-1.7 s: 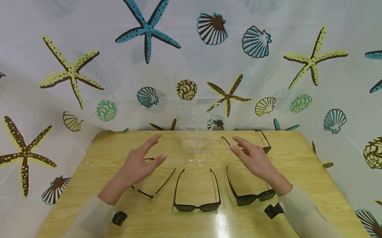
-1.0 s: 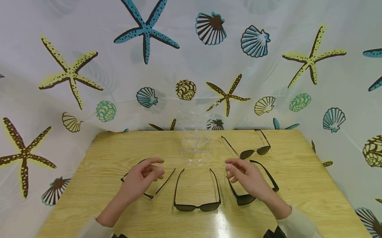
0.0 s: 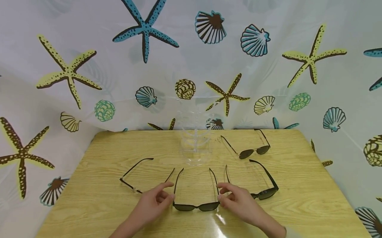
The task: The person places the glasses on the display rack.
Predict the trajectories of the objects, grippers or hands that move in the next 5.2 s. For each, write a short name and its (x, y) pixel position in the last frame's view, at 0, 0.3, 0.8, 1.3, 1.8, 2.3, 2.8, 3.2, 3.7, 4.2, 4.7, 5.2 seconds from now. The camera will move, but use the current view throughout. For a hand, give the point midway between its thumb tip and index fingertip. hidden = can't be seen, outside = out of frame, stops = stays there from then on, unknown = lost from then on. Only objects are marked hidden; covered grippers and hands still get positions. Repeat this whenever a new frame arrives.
black thin-armed sunglasses: (196, 206) (195, 207) (195, 206) (195, 206) (195, 206) (196, 199) (195, 189) (195, 180) (194, 173) (195, 168) (194, 163) (196, 160)
left hand: (167, 182) (167, 185) (169, 186) (169, 187) (169, 187) (169, 181) (168, 173) (168, 165) (167, 160) (168, 156) (168, 150) (170, 148)
right hand: (203, 184) (201, 189) (201, 189) (200, 189) (201, 188) (201, 180) (200, 172) (200, 165) (199, 159) (199, 155) (198, 150) (199, 148)

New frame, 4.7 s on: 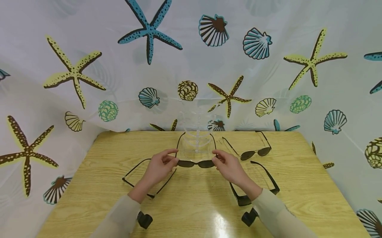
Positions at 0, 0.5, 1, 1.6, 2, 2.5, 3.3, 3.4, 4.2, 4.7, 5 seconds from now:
black thin-armed sunglasses: (196, 163) (198, 161) (197, 157) (197, 153) (197, 151) (198, 150) stops
left hand: (170, 151) (172, 149) (172, 146) (173, 142) (173, 140) stops
right hand: (200, 151) (201, 149) (201, 146) (201, 143) (200, 141) (201, 140) stops

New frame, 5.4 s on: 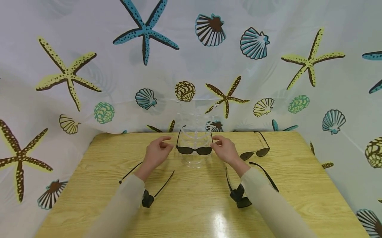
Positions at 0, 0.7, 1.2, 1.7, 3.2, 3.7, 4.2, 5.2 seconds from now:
clear-lens half-rim eyeglasses: (134, 192) (134, 192) (134, 192) (134, 192) (135, 192) (135, 192) (135, 192) (148, 187)
left hand: (165, 139) (145, 147) (129, 153) (123, 162) (124, 169) (124, 169) (124, 169) (131, 168)
right hand: (200, 138) (192, 148) (178, 160) (167, 174) (151, 189) (148, 189) (147, 189) (160, 176)

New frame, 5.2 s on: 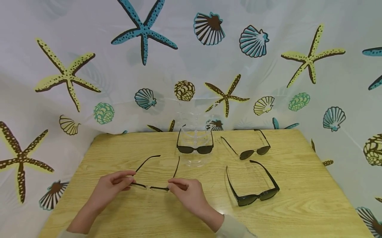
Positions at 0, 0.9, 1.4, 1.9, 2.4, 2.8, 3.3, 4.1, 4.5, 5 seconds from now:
clear-lens half-rim eyeglasses: (148, 187) (164, 177) (175, 172) (184, 166) (189, 160) (190, 156) (193, 152) (194, 148) (194, 146) (195, 143)
left hand: (131, 168) (143, 163) (151, 159) (158, 154) (164, 150) (165, 147) (167, 143) (169, 140) (169, 138) (171, 135)
right hand: (160, 176) (175, 165) (184, 160) (192, 154) (197, 148) (198, 145) (199, 142) (199, 141) (199, 139) (200, 136)

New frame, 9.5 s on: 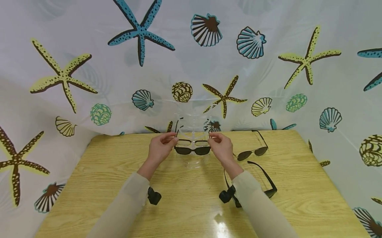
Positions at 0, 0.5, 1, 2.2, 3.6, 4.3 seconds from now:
left hand: (169, 134) (167, 140) (182, 160) (215, 186) (222, 192) (217, 189)
right hand: (197, 135) (203, 138) (216, 147) (249, 168) (251, 175) (247, 174)

